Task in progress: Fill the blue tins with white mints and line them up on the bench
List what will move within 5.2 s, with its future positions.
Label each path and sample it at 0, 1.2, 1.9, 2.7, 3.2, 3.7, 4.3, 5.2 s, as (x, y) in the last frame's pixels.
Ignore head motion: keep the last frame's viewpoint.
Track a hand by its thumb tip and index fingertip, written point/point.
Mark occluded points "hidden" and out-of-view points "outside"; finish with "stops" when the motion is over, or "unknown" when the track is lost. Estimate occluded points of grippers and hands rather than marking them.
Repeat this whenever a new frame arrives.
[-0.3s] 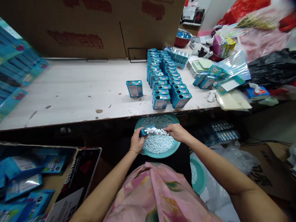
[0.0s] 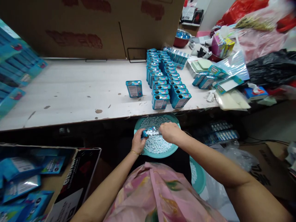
narrow metal scoop: (154, 132) (159, 134) (166, 133) (167, 138) (164, 137) (163, 139) (163, 133) (155, 141)
blue mint tin: (146, 133) (142, 132) (143, 133) (134, 101) (133, 97) stops
blue mint tin: hidden hidden hidden hidden (37, 165) (43, 168) (115, 158) (129, 142)
left hand: (146, 136)/(146, 130) (142, 135)/(139, 130) (141, 138)/(140, 131) (133, 104)/(130, 97) (48, 156)/(34, 156) (54, 165)/(47, 165) (111, 159)/(111, 151) (127, 147)/(125, 141)
right hand: (163, 132)/(161, 133) (169, 137)/(162, 136) (176, 134)/(170, 135) (175, 139)/(169, 140) (168, 139)/(166, 137) (168, 141)/(165, 141) (171, 135)/(166, 134) (163, 142)/(159, 141)

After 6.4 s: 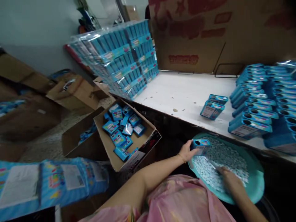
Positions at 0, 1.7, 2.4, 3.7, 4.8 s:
narrow metal scoop: hidden (216, 165) (225, 159) (222, 165) (217, 165)
blue mint tin: (201, 146) (201, 144) (209, 150) (203, 145) (201, 148)
left hand: (200, 150)/(198, 143) (199, 148)/(198, 142) (205, 153)/(208, 146) (200, 148)/(199, 141) (198, 152)/(197, 144)

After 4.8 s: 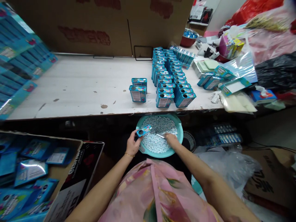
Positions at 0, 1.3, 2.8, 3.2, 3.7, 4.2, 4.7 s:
narrow metal scoop: (160, 136) (170, 128) (165, 138) (164, 136) (160, 141) (162, 135) (159, 130)
blue mint tin: (143, 131) (146, 133) (137, 100) stops
blue mint tin: (58, 155) (58, 155) (49, 154) (72, 149) (136, 140) (138, 131) (150, 132)
left hand: (142, 136)/(140, 130) (140, 138)/(142, 130) (56, 148)/(43, 149) (78, 153)/(64, 147) (138, 140)/(134, 136) (140, 134)/(135, 128) (149, 135)/(149, 128)
right hand: (168, 137)/(164, 137) (179, 130)/(174, 130) (170, 142)/(167, 140) (170, 136)/(167, 135) (163, 143)/(158, 145) (173, 138)/(166, 140) (168, 128)/(165, 129)

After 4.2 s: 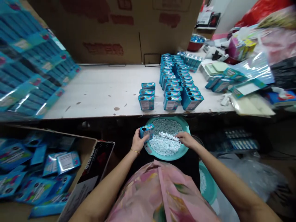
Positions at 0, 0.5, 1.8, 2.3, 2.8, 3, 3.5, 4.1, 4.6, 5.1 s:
narrow metal scoop: (169, 137) (166, 132) (167, 132) (164, 131) (163, 138) (166, 143) (167, 133) (173, 132) (166, 146) (164, 134)
blue mint tin: (147, 131) (158, 133) (153, 129) (157, 133) (153, 130) (152, 130) (155, 132) (154, 133) (153, 131) (155, 133)
left hand: (148, 135)/(144, 129) (157, 136)/(157, 130) (153, 133)/(150, 127) (155, 137)/(155, 130) (153, 135)/(150, 129) (153, 134)/(149, 128) (155, 136)/(153, 130) (152, 137)/(150, 131) (152, 136)/(148, 129) (154, 137)/(153, 131)
right hand: (180, 140)/(173, 142) (175, 130)/(172, 131) (175, 135)/(169, 134) (173, 130)/(170, 130) (172, 141)/(168, 141) (170, 145)/(165, 145) (178, 135)/(171, 136) (181, 133)/(178, 134) (171, 147)/(166, 145) (175, 135)/(171, 137)

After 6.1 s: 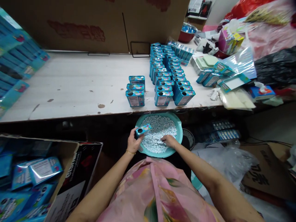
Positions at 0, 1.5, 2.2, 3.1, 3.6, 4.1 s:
narrow metal scoop: (159, 140) (172, 134) (164, 136) (162, 134) (160, 139) (162, 129)
blue mint tin: (136, 87) (136, 87) (138, 87) (139, 76) stops
blue mint tin: (135, 98) (135, 98) (138, 93) (140, 81) stops
blue mint tin: (142, 131) (142, 123) (138, 103) (140, 91) stops
blue mint tin: (45, 170) (45, 170) (45, 170) (20, 154) (35, 158) (120, 141)
blue mint tin: (137, 80) (137, 80) (137, 79) (138, 71) stops
left hand: (143, 135)/(139, 129) (139, 129)/(137, 120) (135, 109)/(137, 86) (45, 144)/(26, 145) (42, 160)/(20, 161) (118, 143)/(117, 137)
right hand: (164, 142)/(160, 141) (178, 135)/(173, 135) (173, 137)/(167, 137) (166, 137)/(163, 136) (165, 140)/(162, 142) (169, 132)/(166, 131)

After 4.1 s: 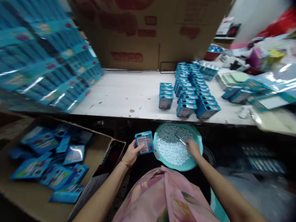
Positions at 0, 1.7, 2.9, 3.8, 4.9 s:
narrow metal scoop: (181, 139) (180, 138) (177, 149) (185, 139) (179, 141)
blue mint tin: (144, 142) (172, 140) (165, 134) (169, 136) (169, 136)
left hand: (144, 143)/(143, 138) (168, 143)/(169, 137) (164, 139)/(161, 133) (165, 141)/(165, 134) (166, 141)/(166, 134)
right hand: (189, 145)/(185, 143) (188, 138)/(185, 139) (186, 154)/(179, 150) (195, 143)/(191, 144) (188, 145)/(183, 144)

